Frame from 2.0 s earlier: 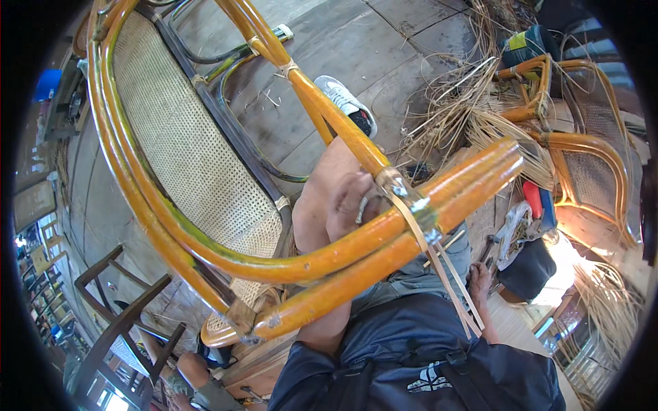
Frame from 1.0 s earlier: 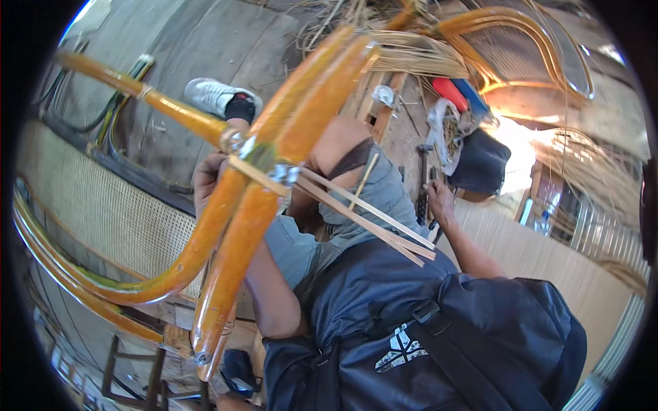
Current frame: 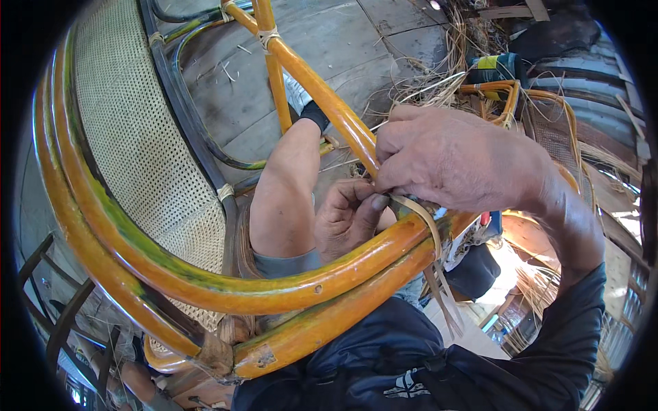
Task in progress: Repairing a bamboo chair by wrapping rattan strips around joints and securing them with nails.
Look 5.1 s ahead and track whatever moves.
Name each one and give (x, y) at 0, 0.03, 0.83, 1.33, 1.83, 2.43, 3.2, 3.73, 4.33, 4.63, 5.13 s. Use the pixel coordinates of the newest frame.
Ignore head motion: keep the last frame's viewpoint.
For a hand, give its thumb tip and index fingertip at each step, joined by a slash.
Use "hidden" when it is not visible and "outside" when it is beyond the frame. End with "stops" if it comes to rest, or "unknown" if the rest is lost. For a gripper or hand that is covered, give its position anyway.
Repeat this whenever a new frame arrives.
orange bamboo chair with woven cane panel: (200, 231) (201, 231) (216, 217) (200, 208) (186, 164) (199, 194) (198, 200) (198, 196) (208, 216) (193, 216) (221, 196)
small metal hammer: hidden hidden (463, 267) (428, 268) (445, 273) (451, 264) (420, 228) (465, 274) (440, 264) hidden hidden
thin rattan strip: (425, 216) (426, 216) (401, 223) (353, 177) (319, 132) (354, 143) (333, 136) (342, 151) (391, 200) (415, 226) (428, 230)
left hand: (375, 195)/(369, 188) (377, 197)/(371, 189) (361, 183)/(359, 178) (323, 163)/(314, 145) (285, 124)/(297, 103) (301, 133)/(316, 119) (274, 148)/(295, 125) (300, 148)/(306, 134) (353, 156)/(349, 155) (378, 191)/(367, 188) (390, 214)/(380, 211)
right hand: (401, 193)/(393, 184) (400, 191)/(395, 183) (502, 188)/(503, 184) (418, 264)/(425, 261) (434, 264)/(436, 258) (435, 253)/(434, 231) (414, 222)/(420, 201) (454, 223)/(474, 206) (433, 269)/(425, 279) (423, 274)/(416, 285) (451, 288)/(448, 297)

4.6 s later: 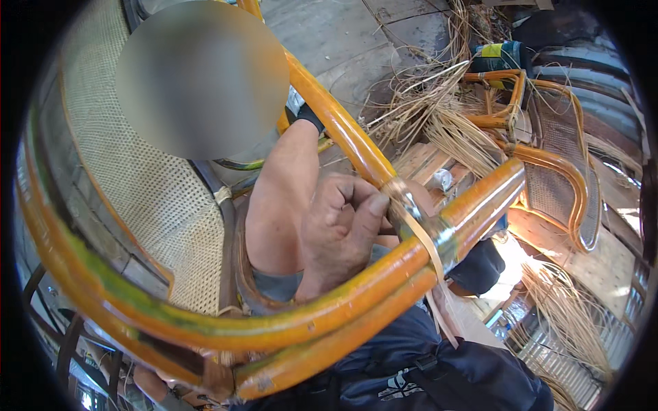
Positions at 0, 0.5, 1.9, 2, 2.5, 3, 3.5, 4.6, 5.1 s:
orange bamboo chair with woven cane panel: (190, 231) (220, 204) (258, 201) (256, 171) (238, 146) (193, 225) (210, 225) (211, 218) (205, 200)
small metal hammer: hidden hidden (433, 265) (436, 269) (439, 279) (439, 279) (439, 279) hidden hidden
thin rattan strip: (424, 238) (437, 242) (318, 233) (301, 214) (268, 196) (361, 214) (396, 230) (404, 219) hidden
left hand: (385, 200)/(374, 196) (398, 223)/(387, 219) (324, 199)/(338, 180) (307, 191)/(325, 167) (293, 174)/(311, 152) (329, 178)/(332, 167) (361, 194)/(361, 192) (332, 205)/(334, 187) (339, 281)/(376, 291)
right hand: (429, 269)/(423, 280) (458, 284)/(454, 292) (424, 273)/(425, 275) (424, 273)/(426, 274) (436, 231)/(438, 229) (497, 231)/(497, 226) outside (455, 269)/(436, 230) (462, 276)/(442, 233)

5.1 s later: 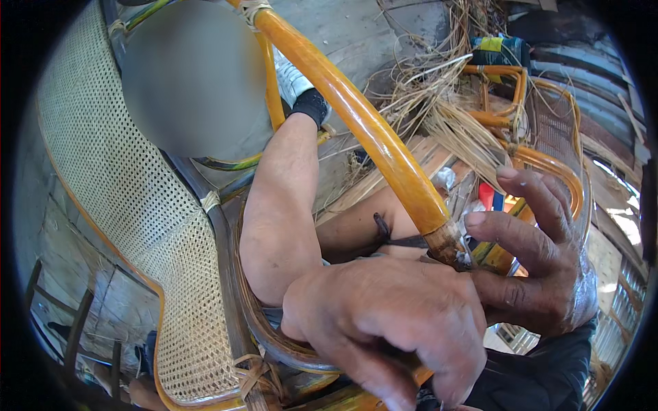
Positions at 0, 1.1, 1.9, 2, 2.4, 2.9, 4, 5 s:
orange bamboo chair with woven cane panel: (190, 247) (196, 282) (200, 283) (203, 281) (210, 274) (202, 276) (258, 302) (182, 302)
small metal hammer: hidden hidden hidden hidden hidden hidden (443, 274) (513, 335)
thin rattan strip: hidden (437, 263) (441, 265) (442, 267) (446, 268) (464, 289) (335, 227) (468, 279)
left hand: outside (410, 240)/(404, 222) (423, 280)/(421, 267) (428, 281)/(427, 267) (434, 278)/(431, 263) (439, 274)/(440, 267) (360, 225)/(347, 196) (410, 256)/(427, 231)
right hand: (489, 313)/(481, 281) (477, 315)/(475, 278) (480, 313)/(478, 277) (480, 313)/(478, 277) (480, 315)/(478, 278) (523, 344)/(557, 253) (424, 259)/(431, 251) (546, 310)/(564, 266)

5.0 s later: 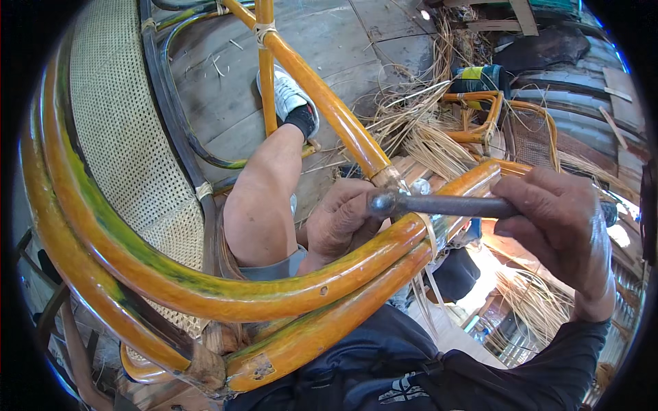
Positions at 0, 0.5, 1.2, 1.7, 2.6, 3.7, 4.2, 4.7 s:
orange bamboo chair with woven cane panel: (180, 226) (187, 225) (178, 230) (189, 216) (181, 221) (184, 224) (187, 217) (169, 192)
small metal hammer: (452, 206) (475, 205) (459, 186) (466, 175) (487, 191) (458, 203) (463, 215) (451, 253)
thin rattan strip: (428, 228) (435, 236) (422, 220) (422, 212) (431, 234) (429, 232) (423, 233) (416, 235)
left hand: (372, 201)/(388, 190) (397, 211)/(395, 188) (391, 211)/(391, 197) (385, 212)/(378, 194) (376, 201)/(385, 204) (376, 198)/(386, 203) (376, 208)/(381, 212) (292, 207)/(299, 194)
right hand: (502, 230)/(507, 190) (521, 232)/(527, 179) (506, 227)/(512, 178) (509, 210)/(517, 169) (519, 224)/(528, 160) (498, 223)/(498, 172) (507, 230)/(511, 163) (450, 248)/(450, 248)

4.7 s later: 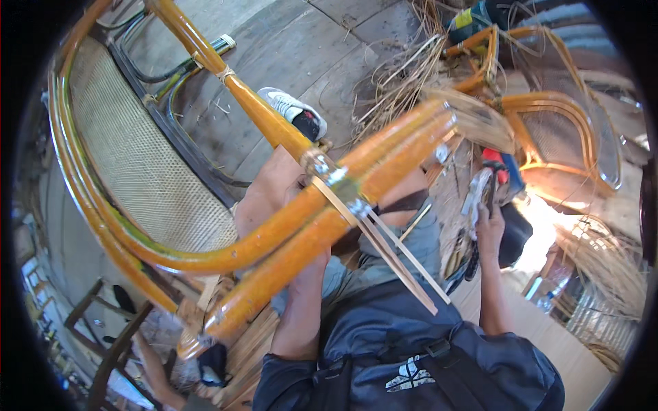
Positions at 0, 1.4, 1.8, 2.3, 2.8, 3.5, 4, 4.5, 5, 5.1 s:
orange bamboo chair with woven cane panel: (195, 221) (217, 260) (176, 237) (154, 221) (177, 235) (192, 250) (145, 213) (154, 217) (180, 245) (172, 243)
small metal hammer: (486, 211) (438, 230) (443, 240) stops
thin rattan strip: hidden (327, 179) (305, 157) (308, 164) (316, 169) (330, 182) (308, 157) (317, 164) (342, 189) (344, 194)
left hand: (299, 205)/(301, 193) (340, 169)/(301, 167) (312, 135)/(281, 125) (301, 126)/(276, 116) (314, 142)/(283, 120) (333, 141)/(322, 158) (302, 132)/(290, 134) (288, 123)/(287, 127) (362, 295)/(355, 282) (345, 259)/(342, 249)
right hand: (482, 205)/(484, 205) (433, 231)/(437, 228) (445, 228)/(449, 221) (333, 230)/(349, 186) (330, 227)/(347, 189) (322, 250)/(343, 216) (431, 249)/(425, 245) (312, 151)/(310, 132) (326, 174)/(327, 153) (329, 182)/(330, 162)

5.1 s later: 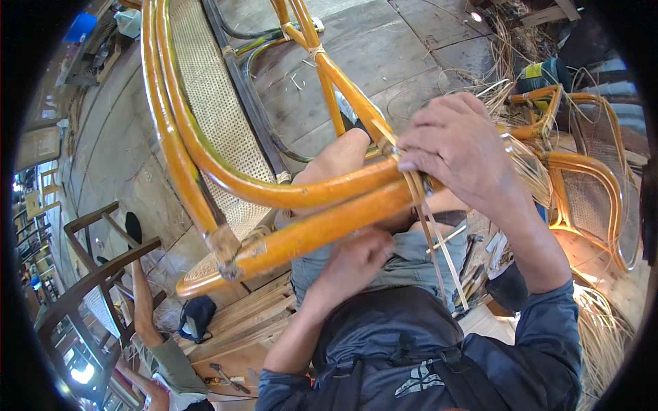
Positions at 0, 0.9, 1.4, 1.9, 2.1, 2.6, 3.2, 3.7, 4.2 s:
orange bamboo chair with woven cane panel: (242, 164) (255, 161) (264, 151) (281, 129) (283, 132) (268, 145) (269, 148) (270, 146) (276, 144)
small metal hammer: (466, 269) hidden hidden hidden hidden (502, 256) (398, 136) (392, 129) (388, 128)
thin rattan strip: (414, 177) (399, 159) (399, 161) (400, 187) (395, 191) (399, 187) (407, 174) (405, 157) (403, 161)
left hand: (385, 243)/(385, 235) (401, 152)/(379, 132) (391, 140)/(386, 128) (388, 142)/(383, 136) (386, 137)/(380, 135) (381, 150)/(364, 135) (383, 146)/(374, 134) (373, 141)/(389, 131) (389, 135)/(391, 115)
right hand: (407, 162)/(410, 147) (432, 199)/(414, 162) (431, 201)/(411, 165) (530, 198)/(528, 197) (466, 269)/(473, 268) (492, 266)/(493, 266) (424, 172)/(447, 147) (413, 170)/(443, 145) (414, 171)/(440, 139)

